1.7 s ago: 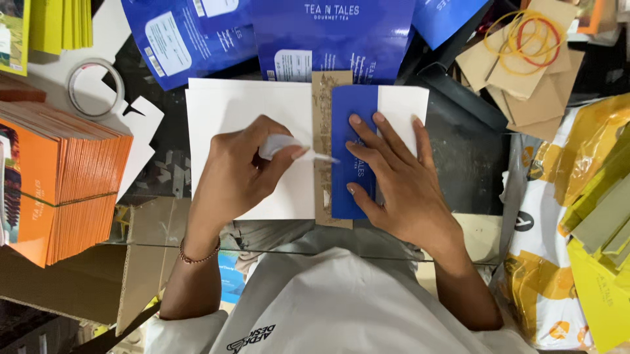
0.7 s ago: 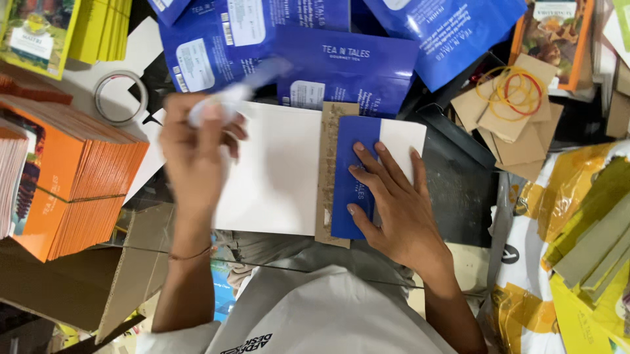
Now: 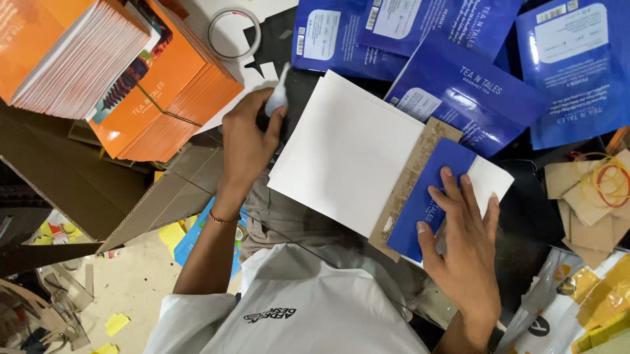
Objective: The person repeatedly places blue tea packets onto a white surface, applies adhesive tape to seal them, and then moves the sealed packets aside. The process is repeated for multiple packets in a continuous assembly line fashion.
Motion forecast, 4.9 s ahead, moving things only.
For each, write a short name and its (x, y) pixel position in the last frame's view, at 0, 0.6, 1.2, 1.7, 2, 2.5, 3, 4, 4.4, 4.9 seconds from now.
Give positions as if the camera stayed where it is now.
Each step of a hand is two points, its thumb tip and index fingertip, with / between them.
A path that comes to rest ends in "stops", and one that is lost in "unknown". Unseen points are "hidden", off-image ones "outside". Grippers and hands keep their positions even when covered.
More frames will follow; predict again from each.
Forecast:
blue tea packet with white inside: (423, 197) (423, 197) (423, 197) (429, 195) (431, 195) (398, 185) stops
left hand: (280, 108)/(277, 94) (279, 116)/(270, 108) (291, 184)/(258, 206) (304, 179)/(314, 144) (361, 213)/(386, 162) (427, 267)/(427, 201) (432, 203)/(454, 162) (424, 202)/(449, 167) (422, 201)/(447, 167) (413, 217)/(440, 185)

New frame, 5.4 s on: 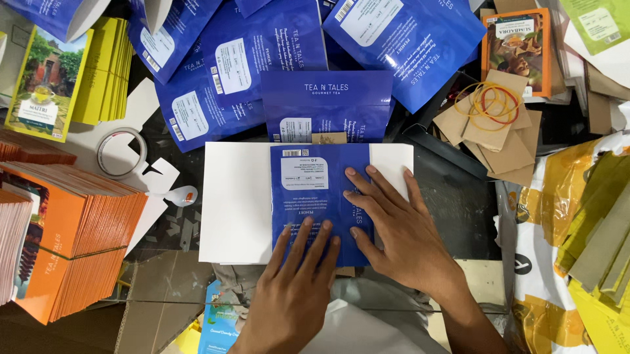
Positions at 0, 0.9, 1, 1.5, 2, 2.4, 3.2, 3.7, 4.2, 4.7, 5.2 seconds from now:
brown cardboard strip: (330, 139) (330, 139) (330, 139) (330, 139) (330, 139) (330, 139) (330, 139) (306, 109) (341, 182) (344, 184) (330, 189)
blue tea packet with white inside: (321, 205) (324, 206) (324, 206) (322, 207) (320, 205) (319, 207) (317, 211) (317, 197) (163, 13) outside hidden
left hand: (332, 270)/(339, 241) (331, 195)/(334, 166) (332, 187)/(335, 158) (330, 193)/(334, 165) (334, 278)/(337, 252) (316, 270)/(314, 253) (284, 232)/(266, 193) (280, 227)/(271, 197) (149, 79)/(129, 69) outside (272, 119)/(252, 113)
right hand: (352, 229)/(344, 196) (350, 231)/(344, 198) (349, 230)/(343, 198) (351, 228)/(344, 199) (352, 230)/(344, 197) (353, 232)/(343, 200) (367, 238)/(364, 196) (350, 265)/(346, 246) (382, 236)/(384, 251) (384, 230)/(403, 249) (374, 234)/(398, 244)

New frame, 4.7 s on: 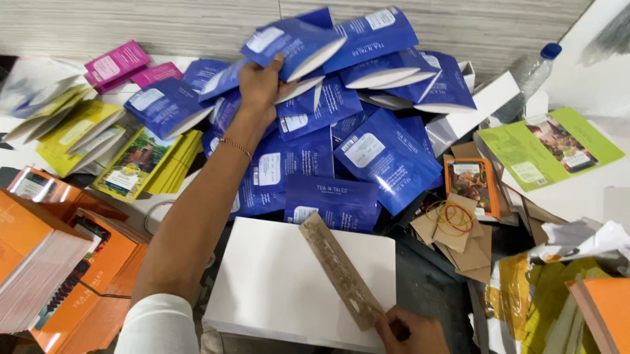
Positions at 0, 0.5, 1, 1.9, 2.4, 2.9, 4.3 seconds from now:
brown cardboard strip: (340, 270) (328, 271) (335, 282) (323, 280) stops
blue tea packet with white inside: (300, 282) (300, 282) (300, 282) (307, 278) (349, 280) (339, 279) (338, 282)
left hand: (281, 53)/(279, 60) (294, 201)/(280, 197) (332, 294)/(329, 254) (327, 291)/(326, 250) (326, 290)/(325, 250) (322, 287)/(324, 250) (209, 265)/(192, 246)
right hand: (372, 314)/(389, 336) (362, 312)/(384, 327) (383, 295)/(398, 275) (394, 285)/(390, 299) (348, 291)/(345, 251) (339, 293)/(337, 257) (336, 304)/(335, 257)

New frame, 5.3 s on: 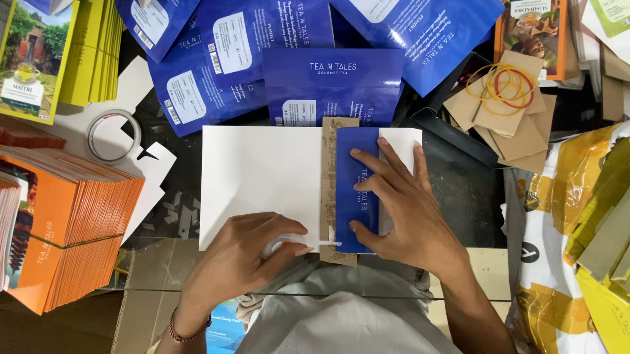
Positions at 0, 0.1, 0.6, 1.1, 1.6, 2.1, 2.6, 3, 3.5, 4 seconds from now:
small white glue bottle: (285, 244) (286, 242) (287, 220) (289, 203) (291, 145) (180, 134) (175, 171) stops
left hand: (306, 247)/(302, 236) (308, 244)/(304, 233) (306, 225)/(305, 219) (308, 206)/(306, 201) (309, 145)/(303, 139) (187, 138)/(186, 117) (186, 175)/(171, 164) (151, 215)/(161, 209) (202, 232)/(185, 219) (161, 211)/(193, 231)

